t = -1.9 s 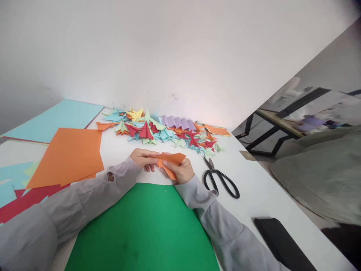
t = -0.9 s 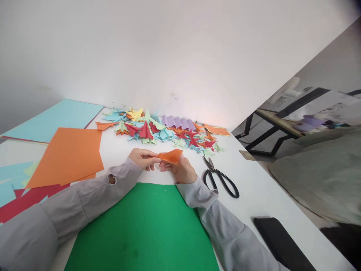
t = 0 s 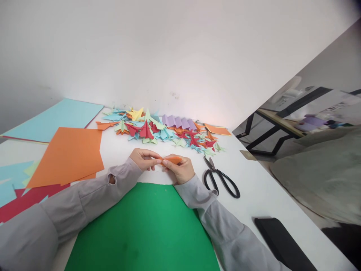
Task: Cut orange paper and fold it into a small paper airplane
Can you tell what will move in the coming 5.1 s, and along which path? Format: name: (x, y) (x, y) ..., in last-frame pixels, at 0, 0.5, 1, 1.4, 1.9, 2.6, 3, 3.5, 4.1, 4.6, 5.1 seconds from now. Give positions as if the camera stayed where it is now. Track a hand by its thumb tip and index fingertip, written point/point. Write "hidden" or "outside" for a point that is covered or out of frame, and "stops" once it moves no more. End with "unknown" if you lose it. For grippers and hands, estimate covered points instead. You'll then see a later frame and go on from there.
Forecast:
left hand: (163, 161)/(160, 158) (162, 161)/(160, 161) (163, 162)/(160, 161) (164, 162)/(160, 162) (163, 161)/(159, 162) (161, 162)/(158, 160) (163, 161)/(160, 159) (163, 165)/(158, 161) (161, 156)/(159, 158) (164, 161)/(162, 160) (163, 162)/(158, 166)
right hand: (162, 161)/(162, 161) (161, 162)/(161, 162) (163, 159)/(163, 164) (168, 155)/(162, 162) (162, 161)/(162, 162) (159, 164)/(160, 162) (160, 163)/(162, 162) (160, 165)/(162, 162) (165, 161)/(166, 158) (164, 161)/(165, 159) (162, 163)/(163, 161)

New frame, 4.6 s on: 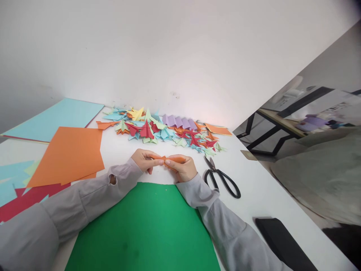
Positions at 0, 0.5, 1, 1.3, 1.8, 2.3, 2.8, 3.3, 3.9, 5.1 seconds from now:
small orange paper airplane: (171, 160) (169, 160) (170, 158) (170, 158) (168, 160) (167, 162) (166, 160) (165, 165) (164, 166) (163, 157)
right hand: (164, 161)/(166, 159) (163, 163)/(163, 160) (161, 162)/(160, 164) (161, 162)/(161, 163) (160, 165)/(161, 167) (157, 167)/(160, 171) (159, 163)/(165, 174) (163, 160)/(162, 162) (165, 158)/(164, 164) (163, 157)/(163, 171)

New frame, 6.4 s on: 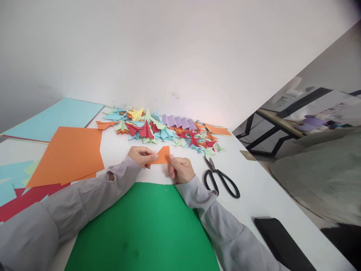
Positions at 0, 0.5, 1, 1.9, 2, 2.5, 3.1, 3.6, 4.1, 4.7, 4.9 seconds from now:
small orange paper airplane: (161, 157) (165, 162) (166, 159) (170, 156) (170, 156) (171, 157) (169, 157) (166, 159) (168, 159) stops
left hand: (161, 156)/(155, 157) (164, 164)/(159, 163) (164, 165)/(162, 156) (161, 155)/(157, 156) (161, 156)/(157, 156) (160, 151)/(160, 154) (162, 161)/(161, 158) (161, 162)/(161, 158) (162, 162)/(164, 158) (162, 160)/(161, 158) (162, 158)/(160, 157)
right hand: (169, 154)/(170, 173) (157, 170)/(159, 172) (161, 163)/(162, 168) (163, 161)/(165, 165) (163, 160)/(163, 163) (166, 157)/(165, 156) (163, 161)/(178, 141) (165, 162)/(168, 154) (163, 160)/(164, 162) (162, 160)/(163, 159) (160, 159)/(160, 155)

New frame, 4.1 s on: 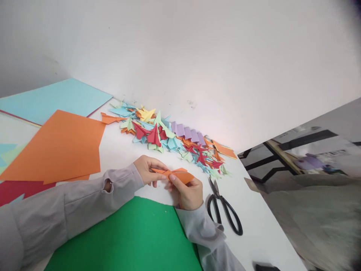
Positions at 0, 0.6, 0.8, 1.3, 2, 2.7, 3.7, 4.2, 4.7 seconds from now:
left hand: (168, 178)/(170, 173) (168, 176)/(167, 172) (168, 173)/(167, 170) (169, 172)/(166, 169) (169, 172)/(164, 168) (168, 169)/(167, 165) (159, 167)/(166, 164) (167, 172)/(167, 164) (166, 173)/(164, 168)
right hand: (170, 176)/(170, 178) (169, 175)/(169, 174) (167, 173)/(167, 169) (166, 171)/(169, 167) (166, 170)/(167, 167) (167, 170)/(168, 166) (169, 169)/(171, 165) (169, 171)/(170, 166) (167, 172)/(169, 168)

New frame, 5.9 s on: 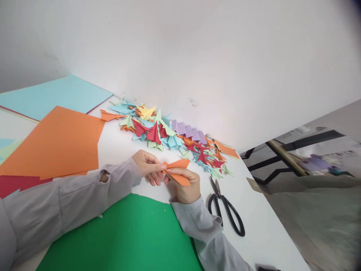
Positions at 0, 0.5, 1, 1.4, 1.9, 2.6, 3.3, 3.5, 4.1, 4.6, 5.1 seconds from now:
small orange paper airplane: (175, 169) (175, 167) (174, 163) (178, 162) (180, 163) (180, 162) stops
left hand: (172, 168)/(164, 172) (172, 173)/(166, 174) (173, 167)/(162, 167) (172, 168)/(165, 172) (171, 171)/(165, 176) (173, 168)/(165, 175) (170, 176)/(165, 177) (169, 182)/(165, 175) (168, 175)/(162, 176) (167, 177)/(164, 174) (172, 173)/(167, 173)
right hand: (168, 172)/(168, 172) (166, 171)/(172, 162) (164, 170)/(163, 172) (169, 167)/(167, 170) (169, 168)/(166, 170) (170, 167)/(169, 171) stops

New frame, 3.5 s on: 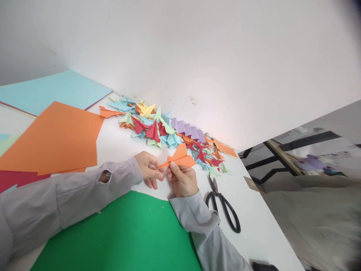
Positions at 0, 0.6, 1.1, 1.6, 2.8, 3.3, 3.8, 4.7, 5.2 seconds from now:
left hand: (168, 179)/(163, 173) (166, 173)/(161, 173) (165, 174)/(162, 171) (171, 171)/(166, 170) (169, 176)/(170, 179) (164, 182)/(176, 177) (172, 176)/(165, 179) (167, 185)/(160, 181) (168, 174)/(164, 178)

